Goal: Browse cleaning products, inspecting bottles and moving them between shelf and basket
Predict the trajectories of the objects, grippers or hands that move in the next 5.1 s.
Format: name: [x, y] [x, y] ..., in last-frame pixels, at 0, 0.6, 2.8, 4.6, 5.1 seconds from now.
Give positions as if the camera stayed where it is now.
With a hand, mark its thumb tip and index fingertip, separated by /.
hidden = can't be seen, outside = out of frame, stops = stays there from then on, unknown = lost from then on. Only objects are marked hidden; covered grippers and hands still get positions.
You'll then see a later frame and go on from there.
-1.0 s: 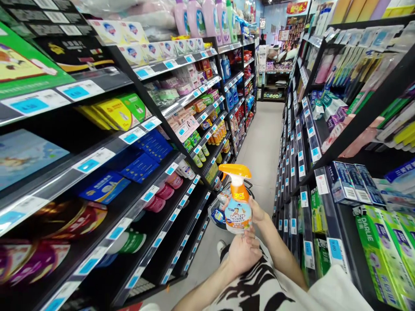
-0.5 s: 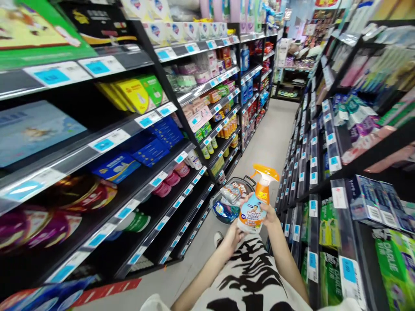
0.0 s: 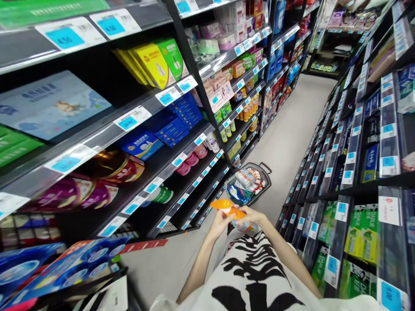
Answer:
orange-trigger spray bottle: [236, 215] [223, 206] hidden hidden hidden
blue glass cleaner spray bottle: [239, 194] [239, 194] [239, 194] [243, 208] [251, 219]
left hand: [237, 215]/[235, 208] [225, 205]/[221, 205] unknown
right hand: [236, 225]/[237, 220] [246, 235]/[249, 233] [233, 224]/[231, 230] [245, 212]/[247, 210] [256, 219]/[249, 212]

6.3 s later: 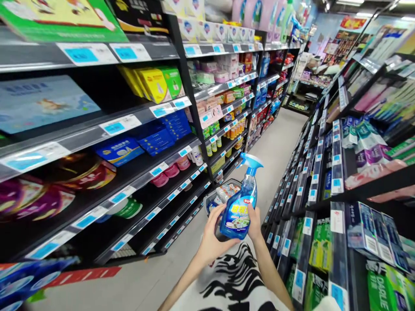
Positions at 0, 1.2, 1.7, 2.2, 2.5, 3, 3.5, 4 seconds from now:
blue glass cleaner spray bottle: [241, 206] [237, 210] [237, 210] [236, 208] [223, 200] [240, 214] [246, 212] [251, 213]
left hand: [238, 236]/[226, 206] [230, 246]/[219, 220] [227, 238]/[226, 220] [225, 237]/[233, 224] [226, 231]/[217, 209] [233, 254]/[231, 222] [241, 258]/[237, 216] [245, 261]/[241, 215]
right hand: [248, 203]/[242, 207] [254, 204]/[233, 202] [253, 203]/[234, 202] [251, 203]/[232, 203] [241, 210]/[236, 193] [252, 206]/[246, 197] [258, 207]/[251, 199] [264, 208]/[257, 204]

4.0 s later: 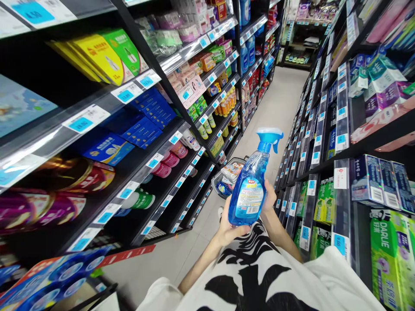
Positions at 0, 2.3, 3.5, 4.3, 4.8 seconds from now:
blue glass cleaner spray bottle: [250, 186] [245, 192] [242, 187] stops
right hand: [261, 178]/[254, 175] [256, 182]/[248, 181] [251, 180]/[247, 172] [252, 181]/[244, 175] [252, 181]/[244, 173]

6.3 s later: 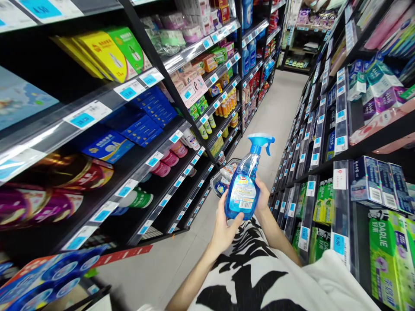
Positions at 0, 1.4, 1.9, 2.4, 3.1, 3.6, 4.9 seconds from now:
blue glass cleaner spray bottle: [244, 184] [242, 185] [246, 184] [243, 182] [249, 179] [235, 196] [210, 226]
left hand: [241, 211]/[228, 190] [244, 214]/[227, 191] [250, 216]/[229, 188] [249, 214]/[228, 188] [250, 208]/[233, 185] [238, 212]/[229, 197] [215, 223]/[211, 221]
right hand: [254, 177]/[246, 171] [253, 178]/[246, 171] [255, 176]/[249, 174] [254, 171]/[246, 174] [257, 171]/[250, 172] [232, 200]/[232, 193] [214, 229]/[215, 224]

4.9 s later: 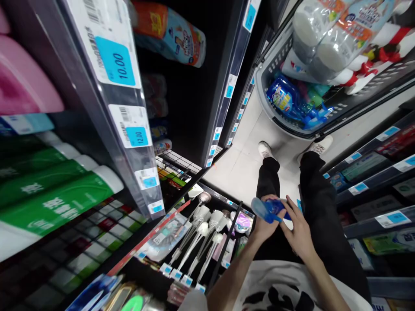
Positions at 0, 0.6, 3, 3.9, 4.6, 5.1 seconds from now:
blue glass cleaner spray bottle: [271, 209] [193, 150] hidden hidden hidden hidden
blue glass cleaner spray bottle: [289, 101] [289, 101] [289, 101] [297, 107] [260, 208] hidden
left hand: [282, 209]/[274, 199] [190, 146]/[187, 146] [217, 149]/[216, 147] [277, 211]/[281, 206] [294, 299]/[322, 276] unknown
right hand: [281, 218]/[280, 202] [270, 218]/[269, 214] [287, 175]/[288, 171] [313, 113]/[312, 103] unknown

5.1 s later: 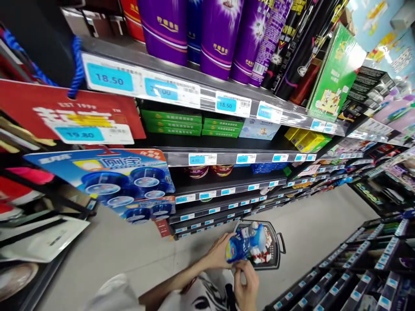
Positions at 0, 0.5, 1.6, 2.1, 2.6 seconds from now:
blue glass cleaner spray bottle: [241, 245] [247, 241] [251, 256] [255, 259] [255, 262]
left hand: [229, 265]/[236, 236] [233, 271]/[241, 227] [227, 291]/[233, 250] [227, 281]/[232, 277] [229, 283]/[232, 262]
right hand: [238, 268]/[232, 270] [250, 248]/[245, 246] [269, 262]/[252, 267] [269, 267]/[256, 261] unknown

